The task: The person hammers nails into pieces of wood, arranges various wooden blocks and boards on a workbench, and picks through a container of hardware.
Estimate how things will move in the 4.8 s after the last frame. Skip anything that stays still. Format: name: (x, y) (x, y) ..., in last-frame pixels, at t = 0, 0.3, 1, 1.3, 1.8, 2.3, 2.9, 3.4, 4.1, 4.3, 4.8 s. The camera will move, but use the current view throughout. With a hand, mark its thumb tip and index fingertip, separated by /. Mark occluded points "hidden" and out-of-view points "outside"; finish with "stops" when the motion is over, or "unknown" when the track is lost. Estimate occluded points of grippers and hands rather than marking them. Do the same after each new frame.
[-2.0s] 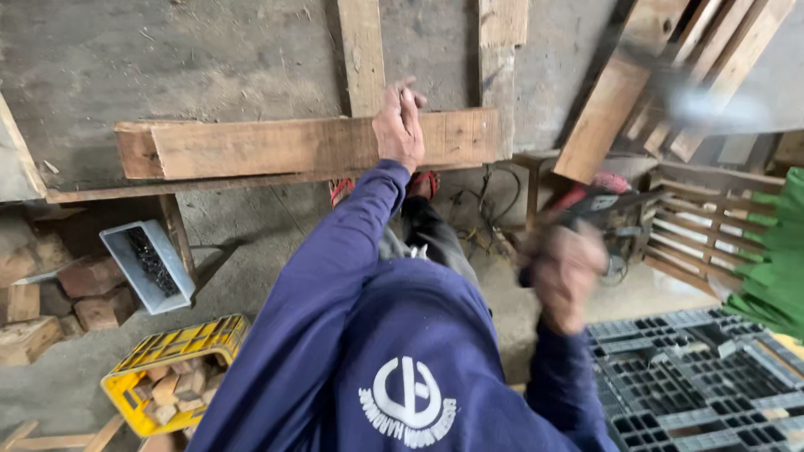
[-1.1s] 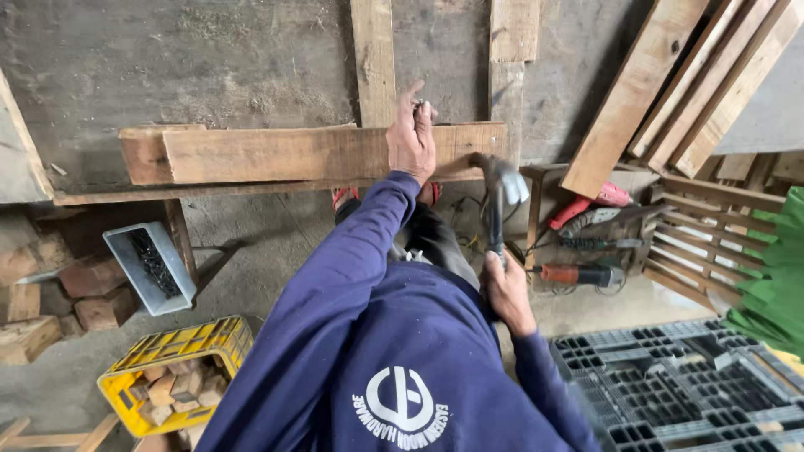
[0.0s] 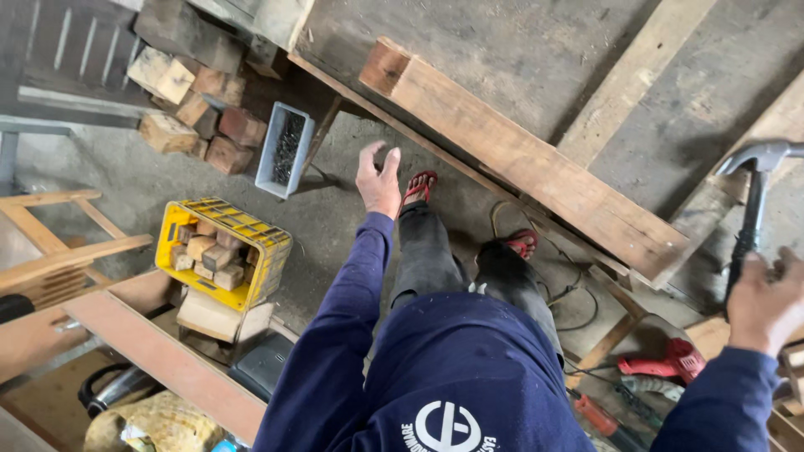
claw hammer with black grip: (751, 213) (784, 277) (784, 277) (784, 277) (784, 277) (784, 277) (784, 277) (784, 277) outside outside (563, 281)
long reddish wooden plank: (534, 167) (534, 167) (559, 203) (560, 200) (557, 204) (555, 206) (560, 198) (553, 197) stops
handful of dark nails: hidden hidden (448, 152) hidden hidden hidden hidden (629, 306) (706, 307) (635, 269) (555, 199)
left hand: (397, 151)/(382, 142) (392, 123)/(375, 52) (468, 165)/(478, 110) (505, 204)/(534, 142) (502, 202)/(533, 148) (506, 211)/(531, 147) (526, 213)/(554, 150) (643, 288)/(658, 290) (711, 299)/(701, 297) (645, 249)/(642, 256) (575, 202)/(577, 192)
right hand: (751, 264)/(768, 259) (554, 247)/(570, 238) (526, 210)/(552, 183) (523, 213)/(562, 176) (526, 216)/(577, 179) (523, 219)/(571, 181) (530, 229)/(570, 210) (751, 317)/(779, 307) (789, 275)/outside (767, 320)/(768, 321) (532, 318)/(529, 315)

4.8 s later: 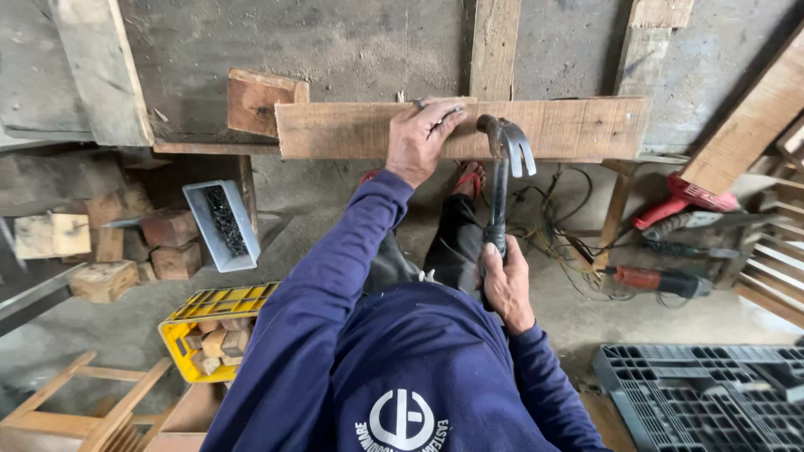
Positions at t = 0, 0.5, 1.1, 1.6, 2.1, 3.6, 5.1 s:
claw hammer with black grip: (500, 195) (513, 190) (516, 186) (527, 184) (576, 187) (497, 172) (499, 177)
handful of dark nails: (440, 123) (446, 120) (450, 117) hidden hidden hidden (396, 110)
left hand: (459, 115)/(457, 104) (471, 118)/(469, 107) (469, 116)/(468, 107) (420, 58)/(423, 42) (417, 61)/(417, 45) (397, 64)/(400, 66) (417, 104)/(414, 99)
right hand: (488, 245)/(486, 244) (495, 244)/(495, 246) (493, 242)/(499, 242) (502, 250)/(503, 246) (509, 247)/(512, 241) (500, 217)/(507, 223) (487, 222)/(491, 230)

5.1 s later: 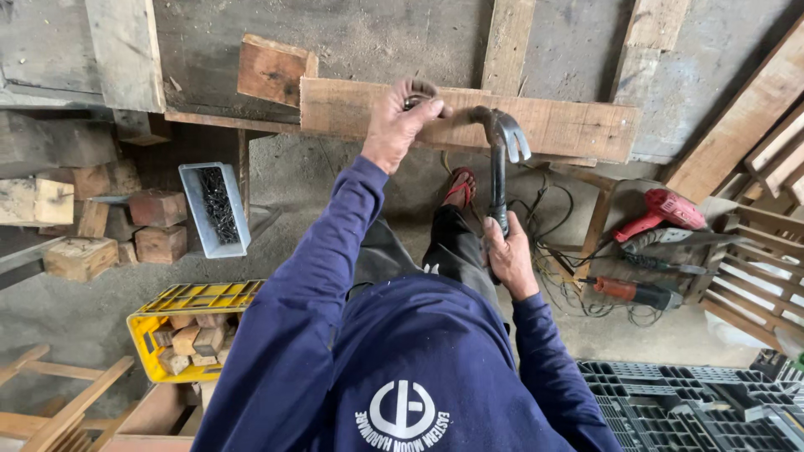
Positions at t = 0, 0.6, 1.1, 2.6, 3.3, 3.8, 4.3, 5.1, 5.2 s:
claw hammer with black grip: (498, 178) (509, 188) (616, 186) (775, 224) (523, 137) (514, 157) (487, 152) (425, 50) (425, 50)
long reddish wooden plank: (470, 121) (470, 121) (470, 121) (438, 105) (437, 101) (444, 111) (464, 117) (464, 117) (451, 115)
square reddish wooden block: (275, 72) (275, 72) (275, 72) (275, 72) (275, 72) (275, 72) (275, 72) (245, 81) (245, 86)
handful of dark nails: (412, 103) (432, 133) hidden hidden hidden hidden hidden hidden hidden
left hand: (434, 98)/(429, 95) (452, 131)/(453, 120) (423, 75)/(421, 50) (378, 112)/(385, 120) (383, 113)/(390, 116) (387, 121)/(393, 125) (294, 145)/(274, 140) (241, 123)/(208, 49) (243, 128)/(217, 58)
right hand: (486, 220)/(488, 228) (493, 237)/(495, 242) (524, 268)/(515, 248) (624, 259)/(583, 219) (523, 194)/(524, 184) (510, 201)/(523, 206) (453, 202)/(460, 203) (304, 158)/(303, 158) (309, 132)/(304, 133)

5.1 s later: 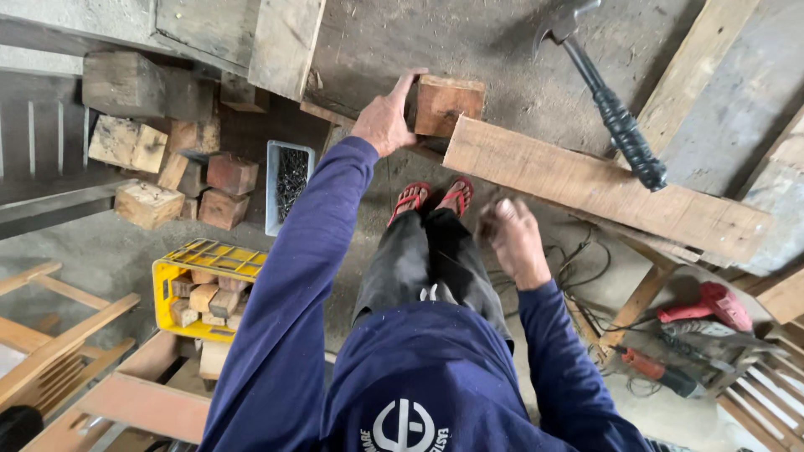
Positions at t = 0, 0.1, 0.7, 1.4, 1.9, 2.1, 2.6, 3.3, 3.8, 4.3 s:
claw hammer with black grip: (601, 94) (601, 94) (601, 94) (601, 94) (601, 94) (601, 94) (601, 94) (601, 94) (601, 94) (579, 82)
long reddish wooden plank: (603, 188) (604, 181) (605, 187) (587, 199) (574, 180) (575, 179) (577, 182) (585, 185) (597, 175) (597, 175)
square reddish wooden block: (448, 107) (446, 112) (470, 126) (470, 138) hidden hidden hidden (438, 135) (460, 116) (460, 116)
left hand: (417, 141)/(419, 65) (416, 145)/(425, 76) (447, 165)/(453, 94) (434, 155)/(429, 139) (426, 148)/(423, 135) (433, 150)/(430, 128) (429, 148)/(425, 132) (405, 129)/(405, 126) (410, 130)/(423, 125) (431, 129)/(426, 127)
right hand: (499, 203)/(489, 199) (507, 177)/(495, 175) (498, 172)/(501, 169) (449, 175)/(482, 147) (449, 180)/(472, 155) (448, 181)/(471, 160) (450, 177)/(469, 158) (463, 176)/(507, 138) (480, 231)/(498, 208) (583, 112)/(605, 74)

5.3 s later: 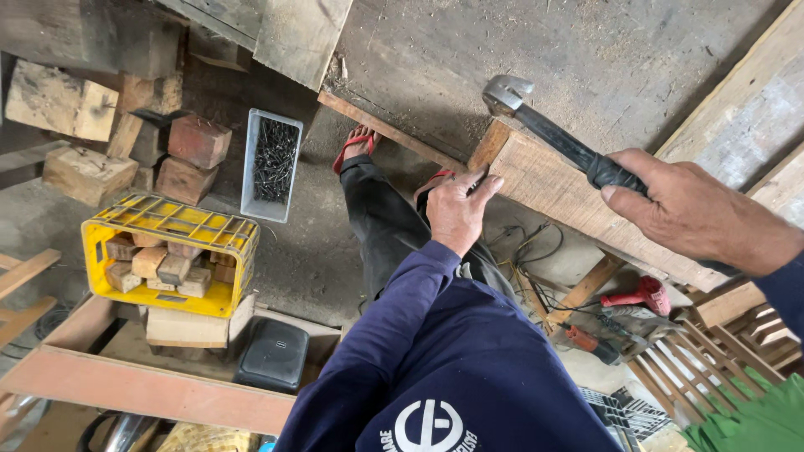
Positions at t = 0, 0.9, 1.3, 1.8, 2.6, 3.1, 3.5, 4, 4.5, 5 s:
claw hammer with black grip: (572, 151) (533, 253) (474, 271) (484, 261) (506, 247) (504, 248) (518, 241) (494, 238) (504, 240) (496, 241)
long reddish wooden plank: (609, 213) (609, 213) (609, 213) (637, 231) (625, 227) (622, 224) (622, 224) (618, 216) (634, 226) (634, 226)
handful of dark nails: (474, 186) (461, 206) (482, 198) (548, 131) (543, 132) (543, 132) (544, 133) (532, 118) (552, 182) (545, 193)
left hand: (498, 180)/(485, 170) (469, 178)/(479, 182) (495, 174)/(494, 187) (564, 140)/(554, 136) (551, 145)/(546, 140) (551, 147)/(544, 142) (552, 147)/(544, 141) (540, 122)/(529, 118) (569, 189)/(556, 187) (559, 197)/(561, 188)
right hand: (604, 196)/(613, 184) (495, 326)/(515, 308) (467, 337)/(488, 321) (537, 337)/(551, 307) (583, 303)/(572, 270) (594, 298)/(576, 272) (589, 311)/(586, 274) (502, 292)/(502, 288) (501, 295)/(492, 300) (505, 303)/(503, 297)

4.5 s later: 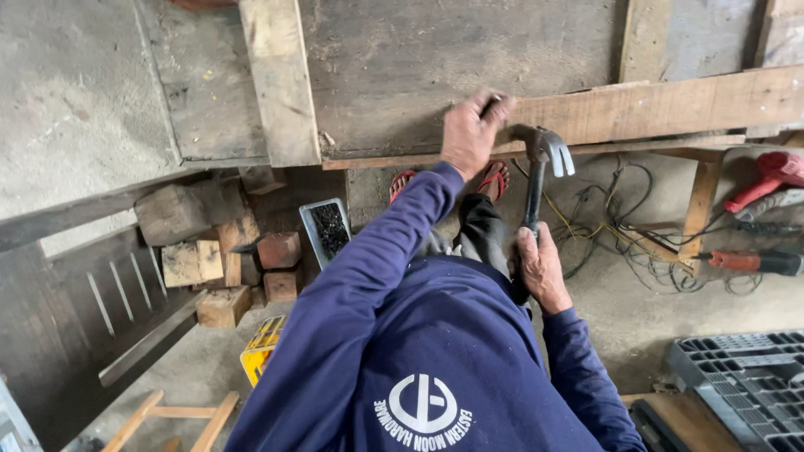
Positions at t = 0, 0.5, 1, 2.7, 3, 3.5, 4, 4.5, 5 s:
claw hammer with black grip: (534, 195) (543, 196) (548, 185) (734, 184) (642, 185) (622, 171) (607, 164) (560, 164) (546, 154)
handful of dark nails: (490, 105) (494, 119) (501, 123) hidden hidden hidden hidden hidden hidden
left hand: (505, 101)/(500, 108) (509, 114)/(506, 106) (513, 120)/(511, 113) (458, 63)/(452, 66) (454, 56)/(449, 58) (459, 57)/(452, 60) (457, 53)/(452, 56) (453, 55)/(447, 59) (443, 58)/(439, 59)
right hand: (521, 230)/(520, 240) (528, 234)/(527, 231) (541, 227)/(538, 231) (660, 211)/(661, 197) (592, 217)/(602, 211) (604, 209)/(607, 190) (579, 199)/(583, 192) (557, 203)/(565, 206) (554, 209)/(560, 214)

